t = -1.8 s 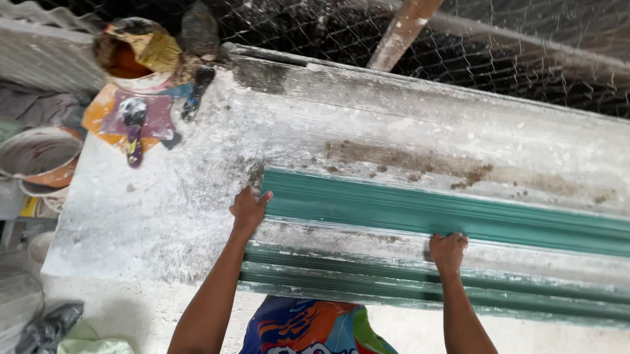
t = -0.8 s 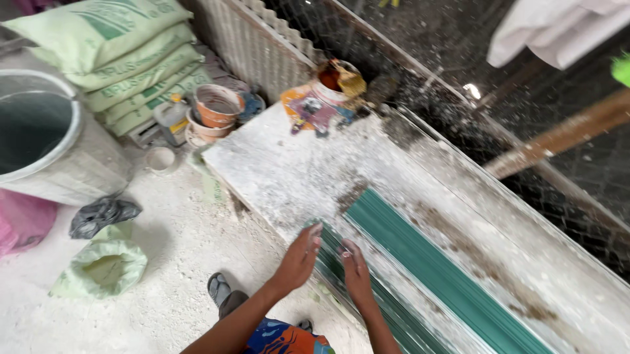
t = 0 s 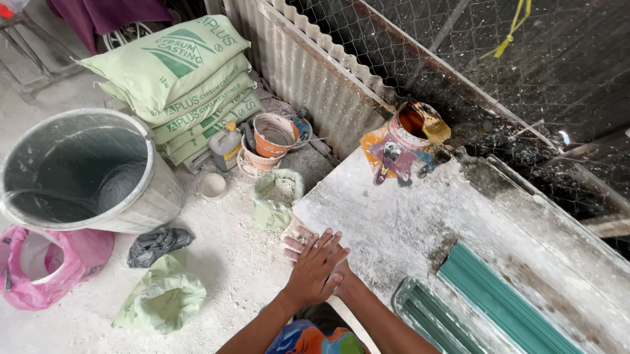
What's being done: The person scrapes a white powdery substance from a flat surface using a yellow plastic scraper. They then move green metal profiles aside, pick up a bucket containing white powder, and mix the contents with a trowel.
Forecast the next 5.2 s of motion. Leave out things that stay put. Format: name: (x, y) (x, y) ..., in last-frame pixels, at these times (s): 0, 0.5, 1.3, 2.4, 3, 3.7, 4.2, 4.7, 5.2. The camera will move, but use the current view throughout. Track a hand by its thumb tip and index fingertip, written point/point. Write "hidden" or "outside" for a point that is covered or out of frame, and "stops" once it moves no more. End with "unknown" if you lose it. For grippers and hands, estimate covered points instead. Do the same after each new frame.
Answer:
orange plastic bucket: (275, 136) (275, 136) (275, 136) (279, 150) (331, 183) (339, 199) (343, 195) stops
small black rectangular plastic container: hidden hidden (269, 134) (277, 144) (326, 183) (336, 198) (333, 198) (338, 201) (357, 193)
left hand: (341, 274)/(347, 250) (292, 213)/(281, 192) (267, 160)/(259, 163) (260, 164)/(258, 171) (309, 207)/(304, 211) (300, 190)/(289, 190) (312, 177)/(302, 166) (316, 181)/(308, 166) (315, 181)/(310, 162)
right hand: (331, 233)/(299, 232) (332, 189)/(312, 185) (327, 192)/(327, 186) (329, 196)/(329, 189) (373, 177)/(372, 165) (393, 192)/(378, 191) (336, 214)/(341, 188) (337, 221)/(349, 196) (372, 191)/(365, 196)

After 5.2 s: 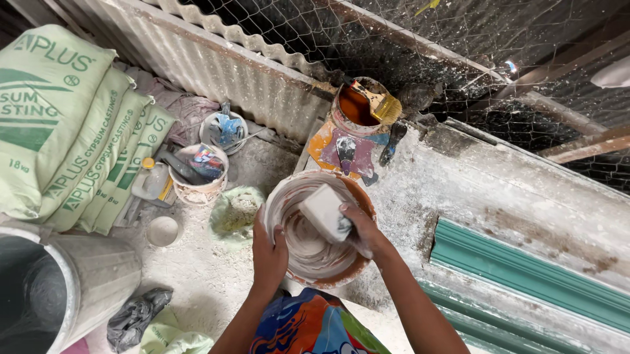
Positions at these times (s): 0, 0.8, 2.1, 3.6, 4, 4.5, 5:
left hand: (278, 227)/(262, 204) (324, 226)/(308, 191) (318, 203)/(305, 189) (335, 214)/(309, 185) (316, 198)/(313, 199) (322, 201)/(307, 180) (333, 211)/(316, 185)
right hand: (342, 206)/(335, 205) (334, 225)/(337, 198) (352, 203)/(323, 200) (345, 202)/(337, 190) (326, 223)/(332, 198) (336, 210)/(342, 191) (354, 196)/(341, 195)

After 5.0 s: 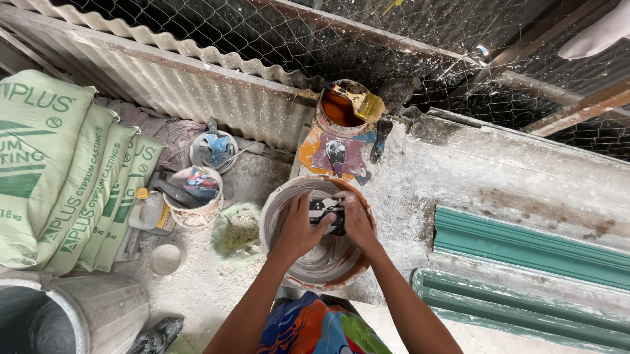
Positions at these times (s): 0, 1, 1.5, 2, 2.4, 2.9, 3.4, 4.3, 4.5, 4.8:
orange plastic bucket: (318, 233) (318, 233) (318, 233) (318, 233) (318, 233) (318, 233) (318, 233) (318, 230) (322, 230) (353, 212)
small black rectangular plastic container: (327, 214) (328, 211) (327, 209) (324, 213) (325, 210) (330, 217) (331, 211) (232, 181) (202, 203) (209, 206)
left hand: (329, 214)/(309, 191) (322, 215)/(304, 187) (319, 206)/(308, 184) (309, 197)/(304, 190) (324, 207)/(310, 190) (314, 203)/(313, 207) (329, 212)/(316, 192) (214, 187)/(210, 162) (179, 211)/(184, 194) (193, 208)/(191, 197)
right hand: (348, 197)/(335, 197) (330, 208)/(332, 198) (345, 195)/(337, 195) (344, 195)/(330, 189) (342, 197)/(333, 186) (341, 210)/(333, 188) (344, 205)/(337, 187) (357, 218)/(358, 211) (367, 230)/(372, 220) (395, 232)/(389, 230)

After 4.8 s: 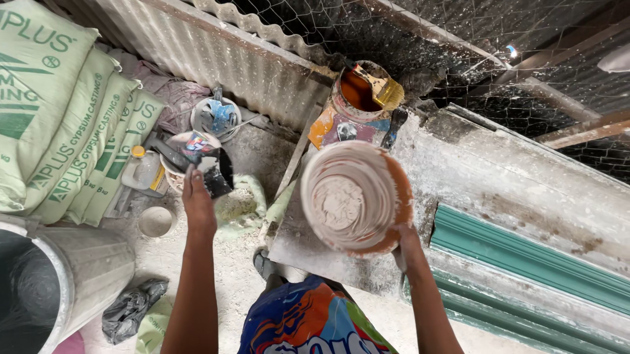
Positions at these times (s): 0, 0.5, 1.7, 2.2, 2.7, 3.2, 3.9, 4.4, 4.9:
orange plastic bucket: (356, 199) (365, 197) (363, 197) (365, 201) (383, 224) (364, 237) (327, 221) (331, 220) (338, 221)
small black rectangular plastic container: (213, 173) (249, 177) (259, 184) (263, 178) (323, 165) (378, 141) (376, 136) stops
left hand: (195, 173)/(194, 161) (251, 170)/(232, 159) (260, 182)/(252, 176) (235, 170)/(251, 168) (293, 150)/(303, 157) (352, 120)/(351, 133) (294, 181)/(294, 177) (316, 192)/(299, 175) (316, 211)/(318, 184)
right hand: (395, 224)/(388, 221) (398, 229)/(394, 222) (394, 229)/(389, 224) (393, 234)/(397, 221) (420, 247)/(420, 227) (410, 246)/(407, 229) (367, 224)/(365, 210) (359, 216)/(360, 204) (364, 214)/(373, 196)

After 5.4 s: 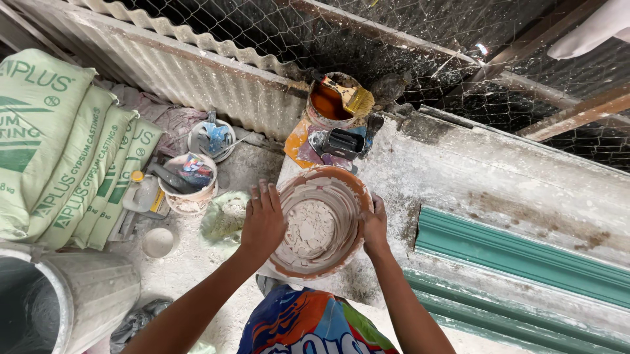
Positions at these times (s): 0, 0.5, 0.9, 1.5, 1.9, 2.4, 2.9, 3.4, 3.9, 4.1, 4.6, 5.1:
orange plastic bucket: (320, 222) (323, 229) (318, 229) (316, 219) (315, 224) (319, 235) (325, 239) (338, 250) (345, 252) (340, 251) (328, 250) (359, 240)
purple-handled putty knife: (319, 147) (319, 147) (319, 147) (319, 147) (319, 147) (319, 147) (319, 147) (319, 147) (319, 147) (332, 154) (314, 162) (270, 232)
left hand: (279, 214)/(270, 185) (317, 189)/(299, 170) (307, 201)/(308, 185) (271, 198)/(275, 191) (269, 176)/(273, 178) (314, 219)/(302, 192) (281, 223)/(279, 205) (313, 199)/(316, 198) (335, 179)/(334, 170) (348, 181)/(350, 168) (311, 185)/(305, 168) (270, 259)/(255, 243)
right hand: (363, 213)/(368, 194) (364, 209)/(364, 185) (367, 199)/(370, 179) (359, 207)/(364, 190) (359, 216)/(352, 210) (350, 209)/(355, 195) (364, 212)/(363, 198) (383, 257)/(392, 234) (392, 254)/(399, 239) (387, 250)/(392, 232) (375, 236)/(375, 216) (401, 236)/(396, 211)

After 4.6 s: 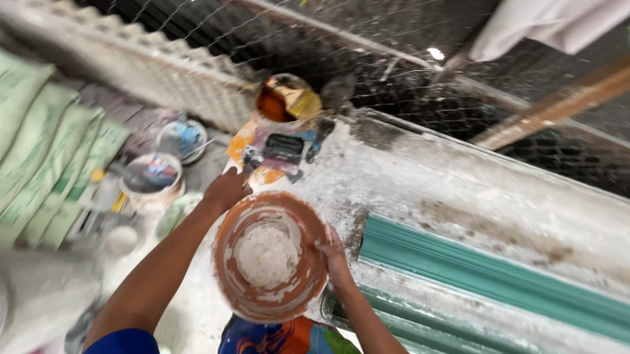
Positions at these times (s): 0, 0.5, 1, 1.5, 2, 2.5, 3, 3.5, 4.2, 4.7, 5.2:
orange plastic bucket: (271, 257) (304, 248) (317, 224) (316, 228) (273, 229) (274, 249) (253, 251) (252, 250) (256, 246) stops
purple-handled putty knife: (248, 165) (183, 238) (166, 261) (210, 224) (111, 198) (173, 226) (193, 235) (170, 226) (154, 220) (191, 236) (176, 220)
left hand: (254, 189)/(252, 172) (208, 265)/(191, 248) (198, 288)/(187, 268) (244, 247)/(241, 225) (182, 226)/(174, 210) (252, 249)/(252, 230) (261, 243)/(268, 239) (239, 230)/(245, 227) (238, 221)/(244, 218) (258, 246)/(271, 219) (257, 239)/(263, 227)
right hand: (318, 244)/(325, 223) (346, 244)/(345, 218) (353, 233)/(360, 207) (352, 237)/(358, 210) (316, 221)/(328, 205) (320, 223)/(335, 222) (299, 223)/(303, 207) (297, 223)/(295, 206) (305, 221)/(307, 209) (306, 215)/(311, 211) (311, 211)/(308, 208)

